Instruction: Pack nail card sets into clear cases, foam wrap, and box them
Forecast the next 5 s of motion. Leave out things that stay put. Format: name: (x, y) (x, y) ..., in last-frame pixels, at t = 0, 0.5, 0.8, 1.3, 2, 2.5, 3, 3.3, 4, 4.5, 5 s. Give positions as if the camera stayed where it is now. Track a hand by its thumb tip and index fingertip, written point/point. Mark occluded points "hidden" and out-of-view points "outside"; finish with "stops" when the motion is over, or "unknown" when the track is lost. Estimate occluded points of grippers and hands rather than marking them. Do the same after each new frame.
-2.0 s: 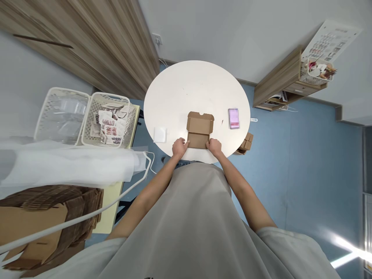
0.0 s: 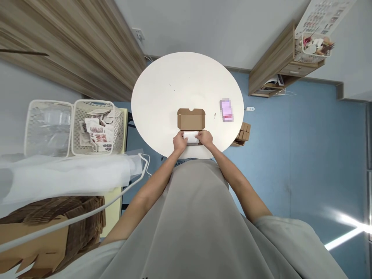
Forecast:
small brown cardboard box: (191, 127) (192, 129) (192, 130) (191, 130) (191, 130) (193, 133) (193, 135) stops
left hand: (187, 138)/(186, 133) (186, 141)/(188, 140) (181, 128)/(180, 126) unknown
right hand: (196, 136)/(197, 138) (196, 138)/(198, 140) (202, 128)/(205, 129) (203, 123)/(205, 120) (203, 132)/(201, 124) (204, 144)/(204, 134) (205, 144)/(203, 140) (206, 144)/(204, 141) (206, 142)/(203, 138) (204, 135)/(204, 135) (204, 137)/(203, 135)

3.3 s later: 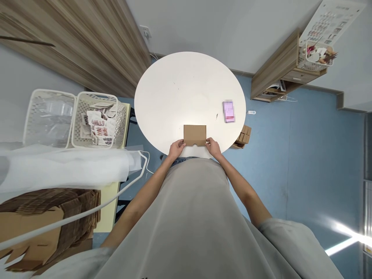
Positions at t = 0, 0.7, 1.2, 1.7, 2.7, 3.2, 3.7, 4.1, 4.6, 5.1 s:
small brown cardboard box: (195, 135) (195, 135) (194, 138) (194, 137) (194, 138) (177, 144) (168, 139) (188, 141) (204, 145) (234, 160)
left hand: (185, 143)/(185, 139) (188, 143)/(186, 139) (183, 136)/(184, 137) (184, 139)/(183, 135) (184, 141)/(184, 135) (167, 140)/(167, 142) (156, 136)/(158, 142) (179, 148)/(178, 147) (196, 154)/(193, 152) (227, 167)/(223, 164)
right hand: (207, 144)/(205, 141) (207, 142)/(204, 138) (206, 135)/(205, 135) (205, 136)/(205, 135) (204, 134)/(205, 133) (186, 142)/(189, 147) (179, 136)/(183, 142) (198, 142)/(199, 142) (214, 150)/(214, 148) (243, 170)/(243, 165)

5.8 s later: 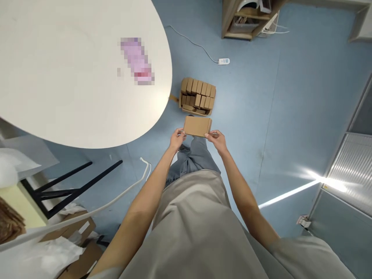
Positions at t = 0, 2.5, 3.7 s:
small brown cardboard box: (198, 126) (191, 93) hidden
left hand: (186, 129)/(184, 127) (193, 104)/(194, 105) (53, 171)/(72, 161)

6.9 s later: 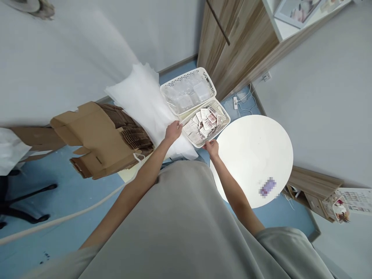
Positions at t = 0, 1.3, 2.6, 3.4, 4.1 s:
white basket of nail cards: (206, 123) (218, 116) (205, 117) stops
press-on nail card: hidden hidden hidden (212, 146) (228, 196)
left hand: (181, 124)/(181, 123) (188, 135)/(190, 132) (189, 133)/(191, 130) (209, 148)/(211, 144) (226, 196)/(224, 195)
right hand: (205, 141)/(208, 143) (215, 131)/(215, 135) (196, 132)/(195, 131) (219, 149)/(217, 153) (236, 200)/(230, 195)

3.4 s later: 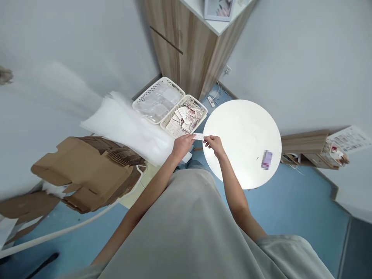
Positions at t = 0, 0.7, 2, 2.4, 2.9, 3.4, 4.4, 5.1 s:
press-on nail card: (198, 137) (226, 168) (249, 155) (248, 158) (246, 160) (236, 153) (233, 147) (230, 144)
left hand: (196, 140)/(197, 136) (225, 172)/(225, 175) (256, 158)/(251, 155) (259, 158)/(253, 157) (259, 161)/(255, 155) (250, 158)/(243, 150) (238, 147)/(234, 145) (237, 140)/(238, 146)
right hand: (204, 137)/(205, 142) (234, 172)/(230, 173) (268, 160)/(262, 160) (267, 165)/(261, 163) (262, 166)/(256, 163) (246, 161)/(245, 161) (244, 154)/(240, 155) (233, 154)/(240, 143)

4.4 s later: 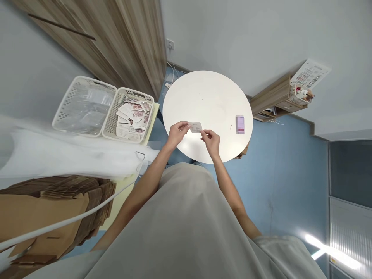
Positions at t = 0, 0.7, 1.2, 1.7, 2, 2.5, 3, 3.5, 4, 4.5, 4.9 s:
press-on nail card: (196, 127) (190, 126) (190, 129) (182, 134) stops
clear plastic case: hidden hidden hidden hidden hidden hidden (72, 128) (115, 127) (171, 123) (204, 130) (207, 136)
left hand: (193, 125)/(191, 124) (186, 118)/(195, 124) (186, 123)/(184, 122) (167, 123)/(162, 117) (140, 119)/(135, 113) (79, 131)/(73, 131) (68, 143)/(63, 142) (96, 123)/(110, 126) (168, 122)/(166, 115) (206, 134)/(202, 124) (209, 143)/(207, 129)
right hand: (202, 130)/(201, 132) (189, 135)/(193, 120) (187, 134)/(190, 121) (179, 138)/(185, 118) (149, 126)/(153, 100) (85, 133)/(81, 120) (75, 130)/(79, 129) (117, 128)/(119, 126) (172, 129)/(178, 127) (202, 139)/(207, 135) (206, 145)/(210, 140)

